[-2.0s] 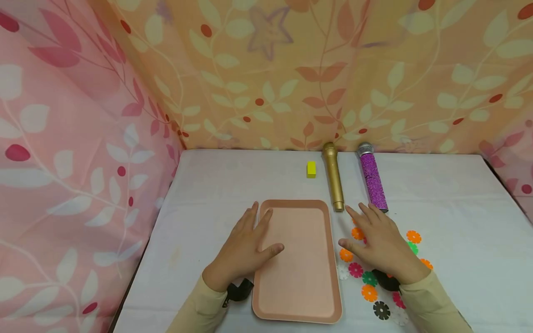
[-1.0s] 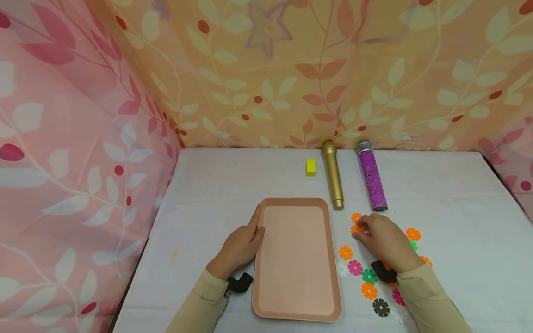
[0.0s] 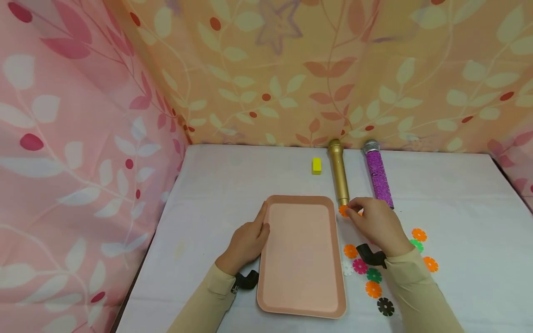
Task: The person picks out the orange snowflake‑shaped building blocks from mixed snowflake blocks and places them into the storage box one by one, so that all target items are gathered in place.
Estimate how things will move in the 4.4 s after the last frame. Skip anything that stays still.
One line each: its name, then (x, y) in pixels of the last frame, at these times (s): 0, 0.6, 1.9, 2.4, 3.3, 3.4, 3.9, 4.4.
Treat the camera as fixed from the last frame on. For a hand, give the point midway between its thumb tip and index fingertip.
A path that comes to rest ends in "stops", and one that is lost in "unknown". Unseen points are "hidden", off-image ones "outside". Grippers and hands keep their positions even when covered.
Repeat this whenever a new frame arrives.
orange snowflake block: (344, 211) (312, 201) (276, 202) (276, 206) stops
right hand: (346, 211) (313, 205) (279, 205) (281, 211) (284, 214) (285, 213) (284, 206) (309, 205)

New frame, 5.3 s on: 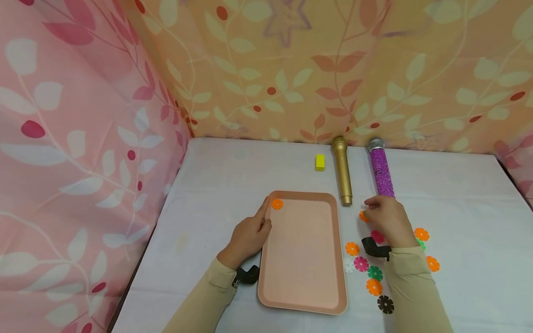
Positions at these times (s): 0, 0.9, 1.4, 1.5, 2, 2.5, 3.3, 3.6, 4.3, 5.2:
orange snowflake block: (364, 216) (362, 214) (360, 215) (359, 216) (353, 215) (343, 201) (308, 197) (296, 200) (280, 210) (276, 216)
right hand: (366, 210) (362, 218) (358, 220) (358, 219) (356, 213) (347, 202) (313, 200) (300, 204) (283, 210) (284, 219)

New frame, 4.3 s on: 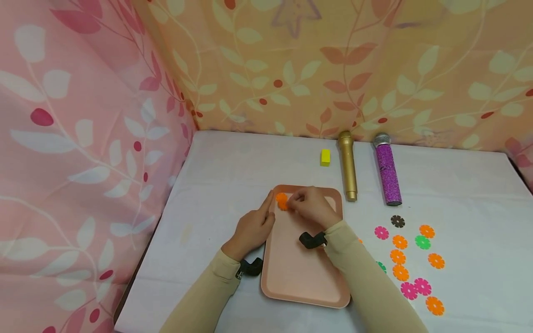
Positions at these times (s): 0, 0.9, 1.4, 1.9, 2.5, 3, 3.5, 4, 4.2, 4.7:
right hand: (288, 205) (288, 213) (287, 213) (288, 212) (293, 208) (294, 217) (308, 220) (330, 220) (339, 222) (354, 235)

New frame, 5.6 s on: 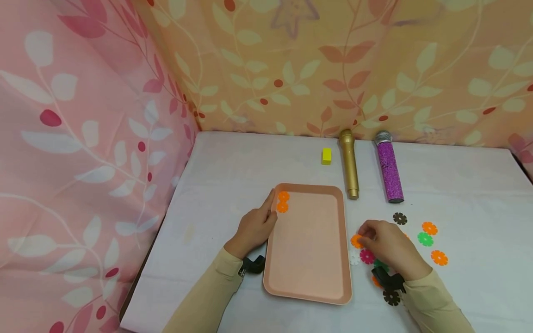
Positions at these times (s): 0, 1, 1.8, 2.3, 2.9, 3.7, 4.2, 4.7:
orange snowflake block: (357, 241) (349, 221) (325, 211) (306, 212) (287, 213) (282, 219) stops
right hand: (359, 241) (351, 219) (330, 209) (310, 212) (291, 212) (285, 216) stops

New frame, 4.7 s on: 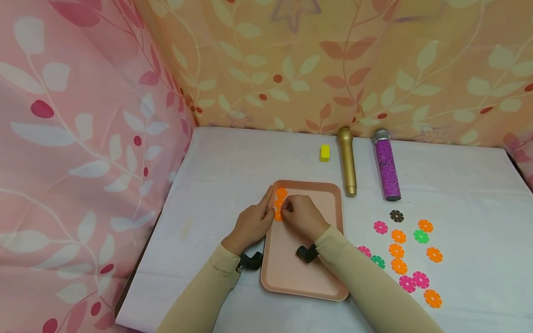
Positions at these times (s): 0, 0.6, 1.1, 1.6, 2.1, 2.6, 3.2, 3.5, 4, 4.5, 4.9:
orange snowflake block: (396, 251) (396, 251) (396, 251) (396, 251) (396, 251) (396, 251) (396, 251) (396, 250) (395, 250) (385, 240) (373, 228)
right hand: (282, 213) (285, 209) (293, 209) (316, 209) (355, 212) (383, 227) (394, 243) (396, 250) (399, 248) (388, 238) (376, 228)

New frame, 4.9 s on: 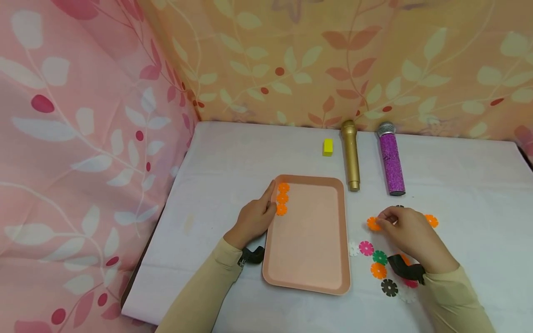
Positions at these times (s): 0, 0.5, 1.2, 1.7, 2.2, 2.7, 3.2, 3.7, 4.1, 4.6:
orange snowflake block: (375, 224) (360, 209) (333, 203) (313, 204) (296, 206) (285, 211) (281, 218) (279, 222) stops
right hand: (379, 223) (365, 209) (338, 202) (317, 203) (299, 206) (289, 211) (284, 218) stops

